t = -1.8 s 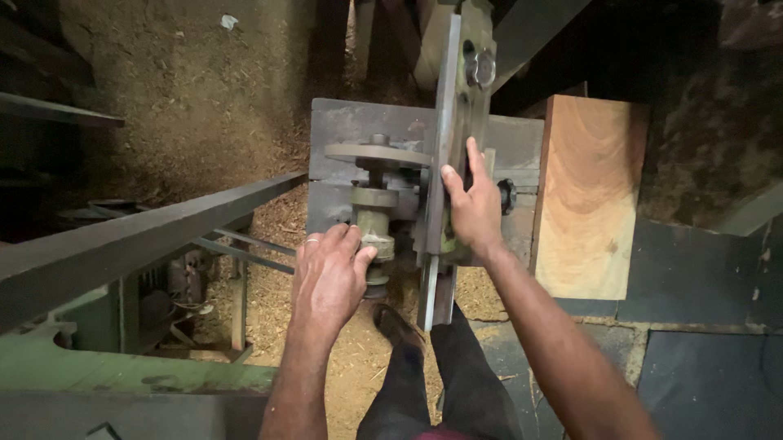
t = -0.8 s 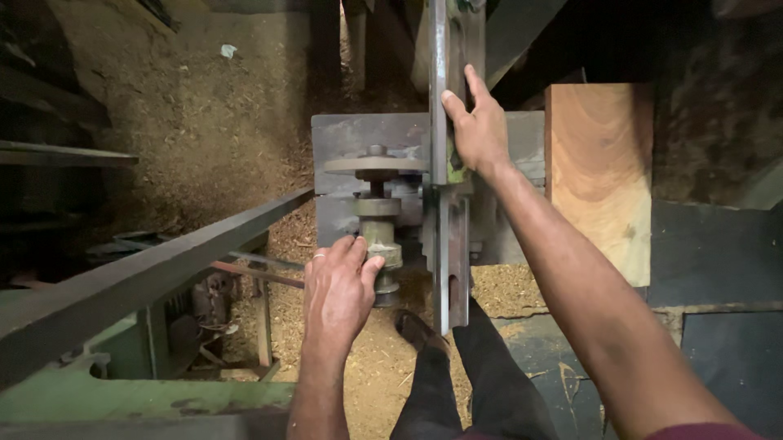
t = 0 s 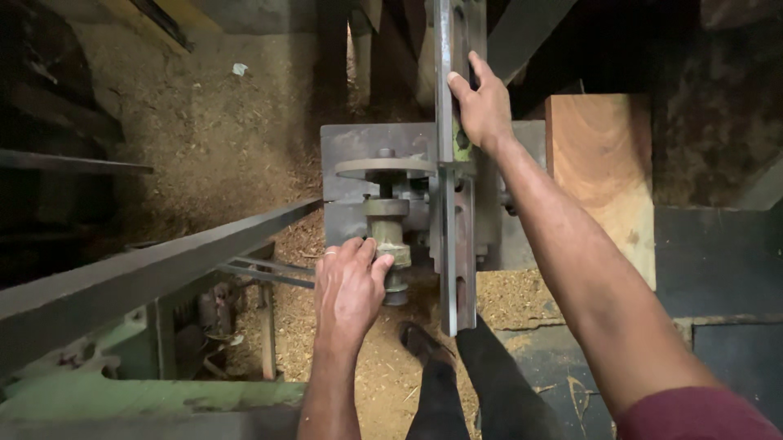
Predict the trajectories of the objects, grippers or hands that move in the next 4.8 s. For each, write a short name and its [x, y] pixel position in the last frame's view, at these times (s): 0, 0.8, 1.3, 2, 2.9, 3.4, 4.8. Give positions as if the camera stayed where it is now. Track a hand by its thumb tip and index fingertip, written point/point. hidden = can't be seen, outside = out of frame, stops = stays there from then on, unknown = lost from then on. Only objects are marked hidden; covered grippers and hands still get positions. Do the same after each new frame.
long metal sliding blade carriage: [459, 46] [466, 46] [476, 47] [472, 53] [477, 47] [481, 47] [477, 63]
black adjustment knob: [510, 203] [519, 196] stops
right hand: [453, 77]/[476, 53] [523, 175]/[515, 180] [456, 79]/[467, 97] [464, 84]/[469, 103] [466, 91]/[468, 110] [469, 96]/[468, 113] [467, 117]/[467, 130]

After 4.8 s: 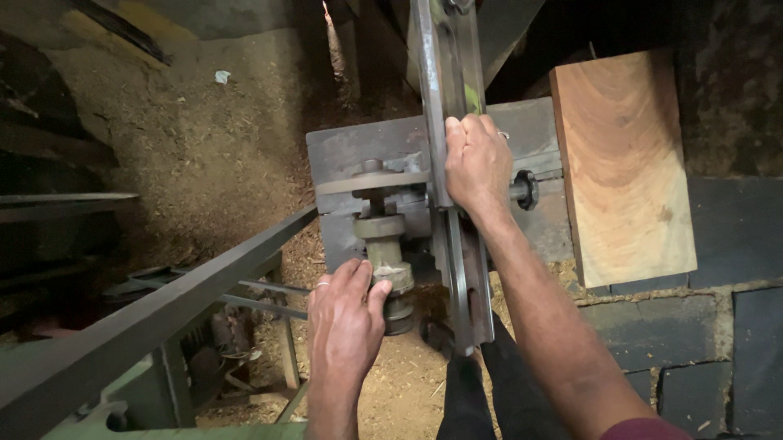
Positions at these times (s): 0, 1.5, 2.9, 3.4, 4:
long metal sliding blade carriage: [451, 71] [455, 97] [460, 138] [462, 163] [469, 208]
right hand: [454, 121]/[457, 134] [457, 151]/[460, 167] [456, 194]/[463, 204] [461, 214]/[465, 225] [462, 254]/[471, 265]

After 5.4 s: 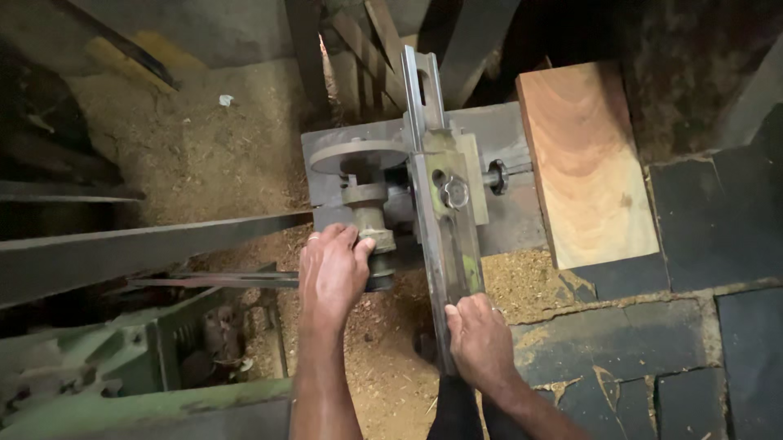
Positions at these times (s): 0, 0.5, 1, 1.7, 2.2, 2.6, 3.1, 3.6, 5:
long metal sliding blade carriage: [453, 259] [453, 273] [447, 264] [446, 247] [445, 243] [448, 243] [438, 221] [437, 197] [429, 159]
left hand: [367, 240]/[355, 231] [367, 241]/[355, 235] [354, 297]/[326, 277] [377, 320]/[353, 314] [378, 321]/[354, 317] [380, 325]/[356, 323] [374, 308]/[355, 315] [379, 312]/[359, 320] [377, 316]/[360, 317]
right hand: [449, 310]/[459, 317] [449, 312]/[468, 278] [440, 307]/[450, 266] [444, 295]/[460, 251] [446, 293]/[459, 250] [447, 291]/[453, 252] [437, 265]/[440, 231] [435, 239]/[440, 208] [434, 203]/[439, 172]

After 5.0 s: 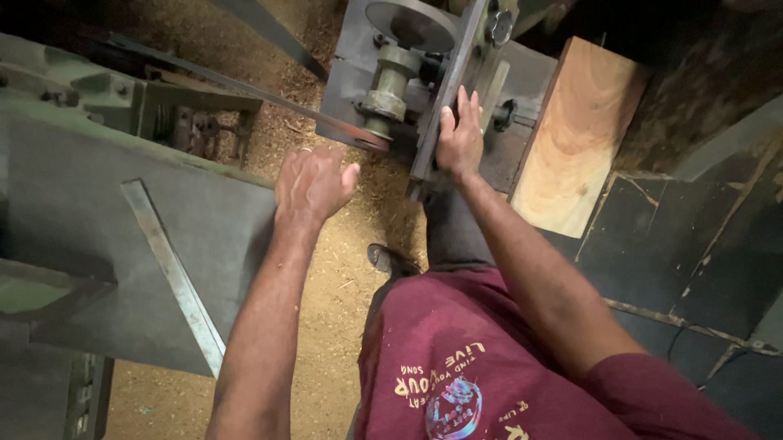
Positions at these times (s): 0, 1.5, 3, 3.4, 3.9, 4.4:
long metal sliding blade carriage: [465, 67] [473, 36] outside outside outside outside
right hand: [446, 110]/[464, 87] [461, 69]/[477, 48] [481, 14]/outside [483, 1]/outside outside outside

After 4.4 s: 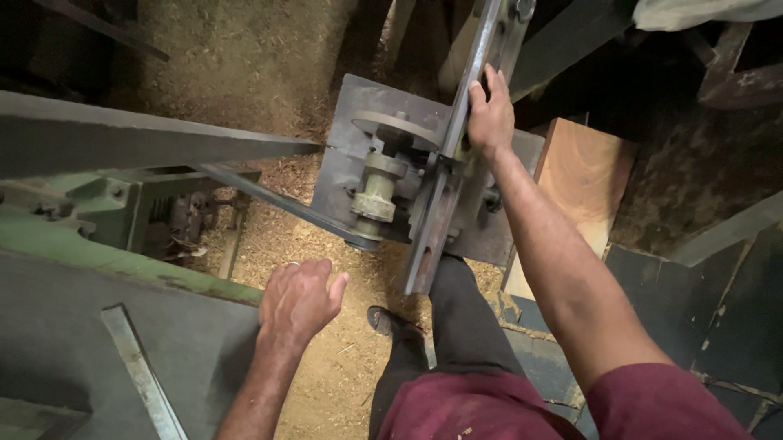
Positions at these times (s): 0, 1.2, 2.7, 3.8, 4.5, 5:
long metal sliding blade carriage: [495, 49] [482, 76] [449, 252] hidden [461, 222] [468, 214]
left hand: [344, 277]/[325, 274] [349, 272]/[332, 273] [354, 275]/[334, 274] [344, 265]/[330, 264] [376, 255]/[359, 255] [382, 256]/[364, 255]
right hand: [477, 84]/[489, 65] [487, 81]/[486, 97] [412, 312]/[418, 314] unknown

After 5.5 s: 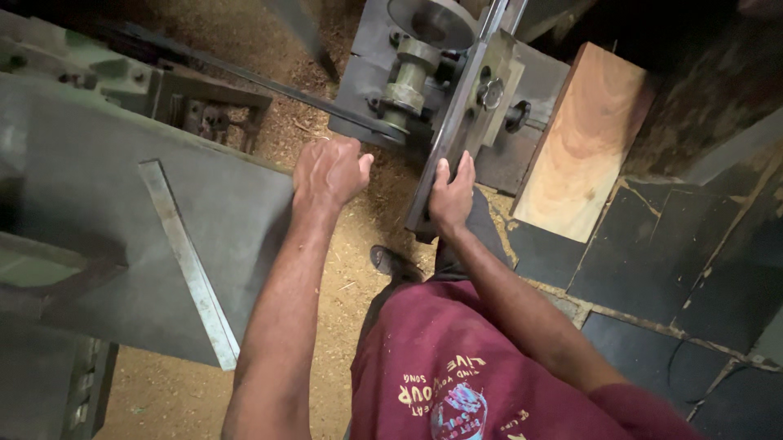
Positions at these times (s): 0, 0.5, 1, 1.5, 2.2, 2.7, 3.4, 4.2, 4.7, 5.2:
long metal sliding blade carriage: [465, 132] [464, 131] [466, 129] [466, 125] [469, 118] [472, 111] [476, 96] [481, 84] [483, 77] [486, 70]
right hand: [444, 162]/[469, 152] [445, 160]/[470, 150] [447, 158]/[472, 147] [448, 154]/[472, 144] [452, 150]/[475, 141] [456, 142]/[480, 133] [459, 129]/[482, 120] [464, 118]/[487, 110] [467, 110]/[489, 103] [469, 103]/[489, 96]

